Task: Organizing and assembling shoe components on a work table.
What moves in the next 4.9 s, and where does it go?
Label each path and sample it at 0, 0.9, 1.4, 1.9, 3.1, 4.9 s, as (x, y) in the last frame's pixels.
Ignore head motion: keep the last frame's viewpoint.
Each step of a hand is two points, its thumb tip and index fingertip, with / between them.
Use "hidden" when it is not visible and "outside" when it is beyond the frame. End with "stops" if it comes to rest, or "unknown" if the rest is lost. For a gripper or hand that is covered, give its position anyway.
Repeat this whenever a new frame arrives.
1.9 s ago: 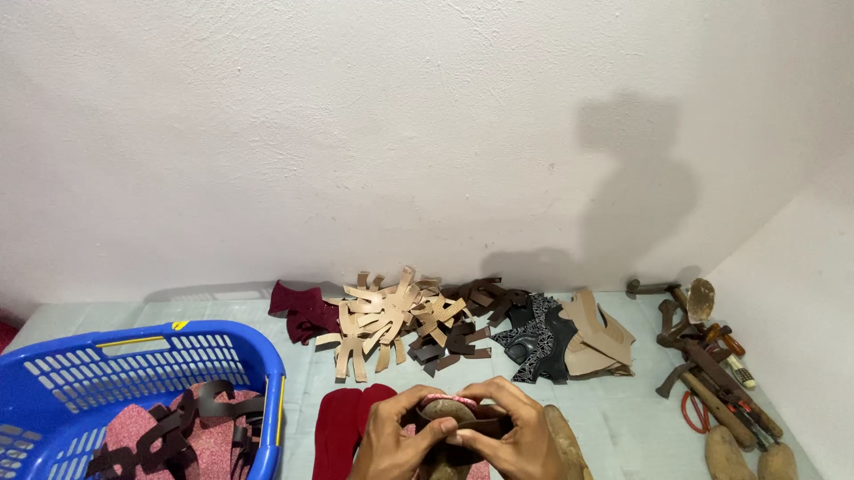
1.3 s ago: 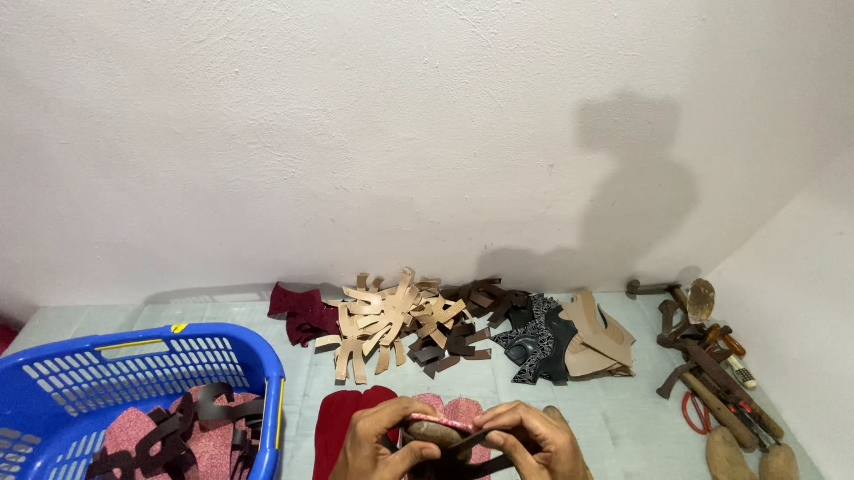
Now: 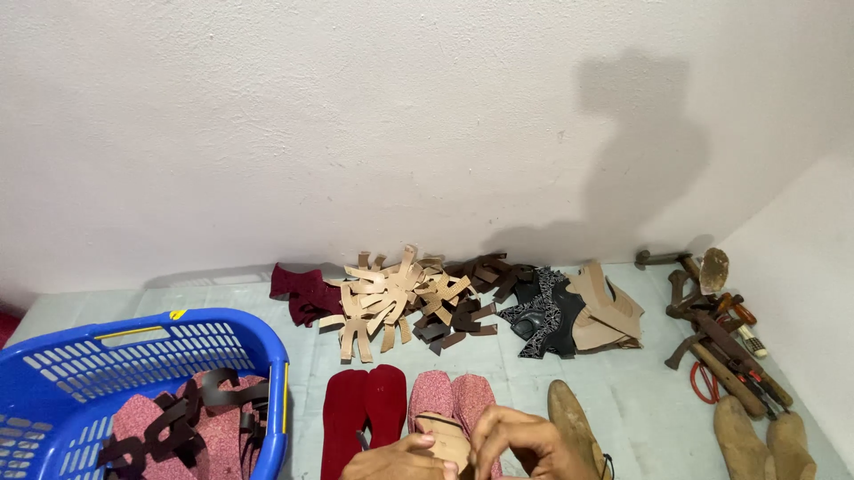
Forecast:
wooden shoe last: hidden (426, 435) (419, 446) (392, 457) (408, 457) (438, 465)
pink patterned insole: (443, 440) (427, 415) (412, 390) (377, 402) (404, 392) hidden
dark brown leather strap: hidden (440, 458) (417, 432) (399, 450) (408, 435) (416, 452)
left hand: (429, 473)/(437, 462) (428, 444)/(424, 415) (386, 403)/(391, 389) (351, 418)/(374, 405) (376, 396)/(388, 389) outside/(417, 426)
right hand: (487, 479)/(486, 470) (457, 449)/(463, 409) (477, 437)/(472, 429) (472, 447)/(465, 444) (444, 436)/(428, 425) unknown

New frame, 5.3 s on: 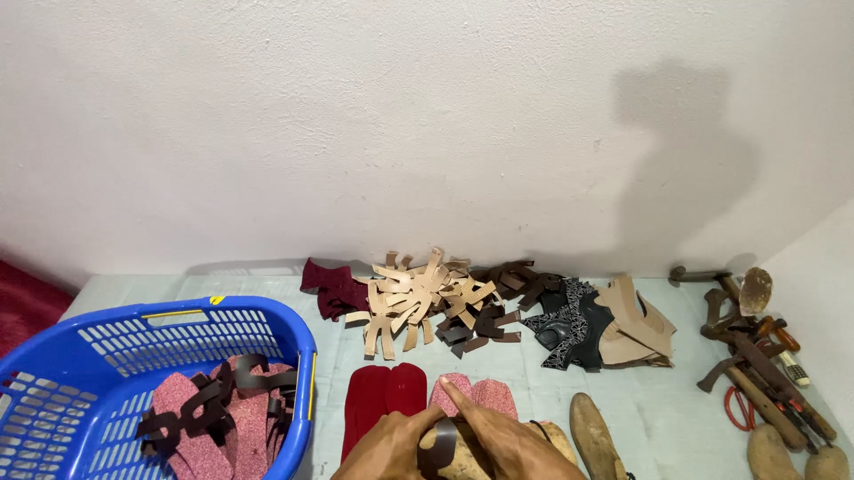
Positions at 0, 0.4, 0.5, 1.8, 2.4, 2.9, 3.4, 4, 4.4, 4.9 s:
wooden shoe last: (470, 456) (488, 431) (471, 416) (465, 373) (475, 380) (473, 405) outside outside outside (474, 468)
pink patterned insole: hidden hidden hidden (508, 373) (516, 382) (509, 422) (501, 473) outside (465, 450) hidden
dark brown leather strap: (438, 447) (430, 442) (426, 433) (449, 458) (454, 461) (413, 446) outside outside outside (428, 467)
right hand: (458, 463)/(450, 379) (475, 473)/(448, 385) (484, 457)/(459, 376) (484, 448)/(485, 453) (481, 436)/(503, 381) (520, 450)/(533, 438) (566, 440)/(548, 434) outside (565, 465)/(562, 449) outside/(497, 457)

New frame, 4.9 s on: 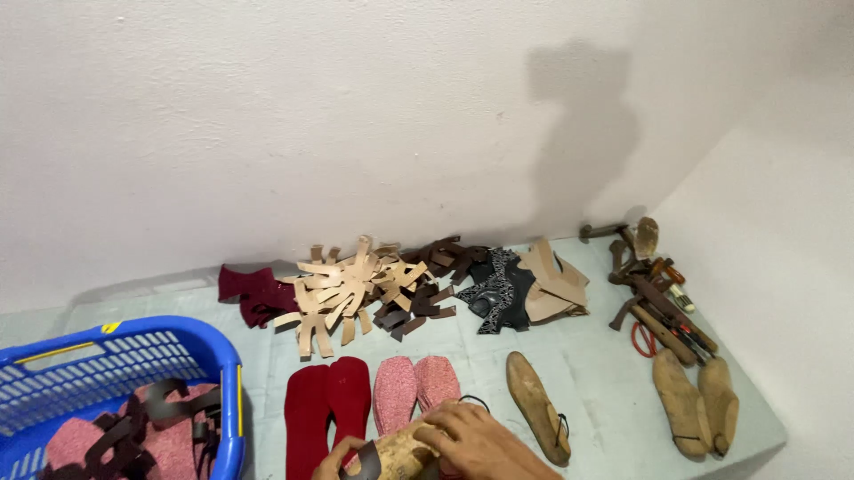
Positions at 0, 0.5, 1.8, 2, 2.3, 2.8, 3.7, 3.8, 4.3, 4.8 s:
wooden shoe last: (407, 451) (454, 479) (557, 403) (554, 393) (564, 392) stops
pink patterned insole: hidden hidden hidden (477, 464) (516, 466) (521, 461) outside outside outside outside
dark brown leather strap: (366, 463) outside outside outside (476, 474) (511, 467) outside outside outside outside
left hand: (380, 474)/(372, 436) outside/(403, 459) unknown
right hand: (438, 470)/(423, 433) outside/(474, 447) (549, 417)/(575, 419) (550, 408)/(573, 409) (565, 402)/(547, 384) (555, 448)/(524, 435) outside/(454, 446) outside/(437, 458) outside outside

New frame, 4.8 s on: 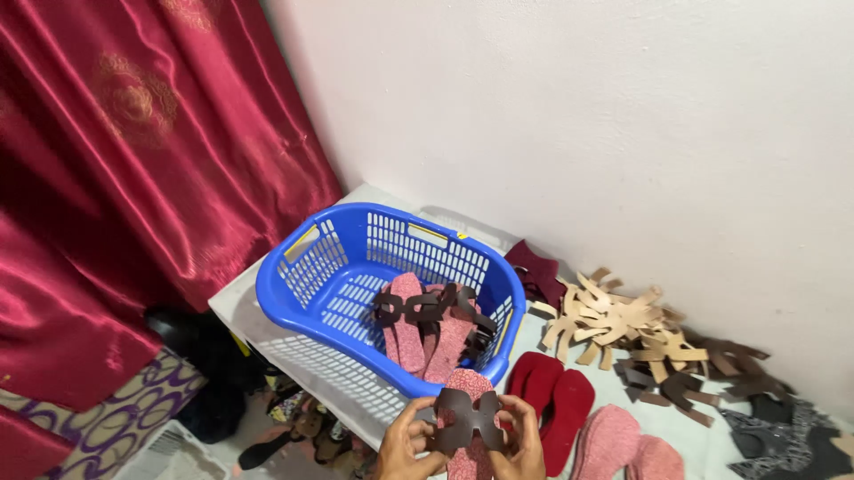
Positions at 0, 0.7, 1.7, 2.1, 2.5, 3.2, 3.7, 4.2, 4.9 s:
pink patterned insole: (468, 433) (444, 343) (445, 337) (440, 358) (446, 352) (467, 330) stops
dark brown leather strap: (467, 420) (446, 319) (462, 311) (454, 331) (460, 334) (461, 321) stops
pink patterned insole: (604, 447) (604, 447) (604, 447) (604, 447) (604, 447) (604, 447) (604, 447) (596, 460) outside
left hand: (442, 457)/(438, 398) (427, 340)/(423, 296) (437, 315)/(442, 285) (433, 339)/(436, 308) (428, 342)/(434, 306) (493, 465)/(510, 468) outside/(587, 475) outside/(571, 462) outside
right hand: (485, 435)/(504, 399) (459, 319)/(477, 295) (465, 308)/(480, 297) (459, 329)/(474, 318) (476, 341)/(503, 324) outside outside outside/(600, 479) outside

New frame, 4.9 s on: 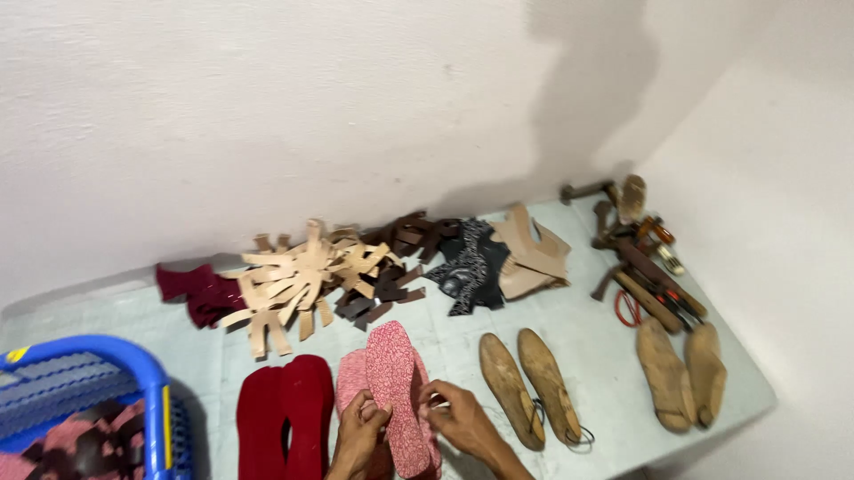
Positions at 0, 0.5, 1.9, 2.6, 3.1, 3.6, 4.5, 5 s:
pink patterned insole: (396, 396) (463, 401) (381, 361) (358, 344) (351, 334) (306, 293) (293, 320) (306, 325)
wooden shoe last: (511, 389) (502, 383) (412, 366) (397, 370) (392, 367) (344, 352) (317, 355) (336, 392)
left hand: (389, 404)/(383, 402) (456, 407)/(449, 397) (390, 375)/(380, 363) (430, 413)/(366, 338) (426, 409)/(371, 339) (359, 381)/(282, 321) (264, 376)/(244, 350) (303, 426)/(267, 352)
right hand: (421, 412)/(423, 407) (512, 414)/(527, 390) (411, 403)/(437, 356) (398, 412)/(423, 358) (394, 410)/(419, 350) (410, 416)/(419, 400) (412, 418)/(414, 379) (426, 390)/(424, 381)

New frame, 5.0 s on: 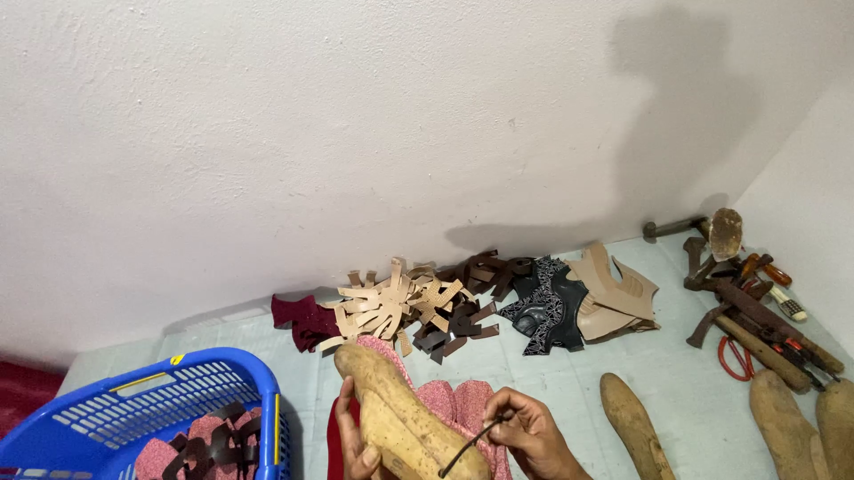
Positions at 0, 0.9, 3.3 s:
pink patterned insole: (383, 355) (412, 391) (449, 416)
left hand: (377, 446)/(350, 378) (399, 446)/(375, 407) outside/(395, 434)
right hand: (492, 427)/(490, 418) (450, 392)/(452, 392) (479, 382)/(482, 353)

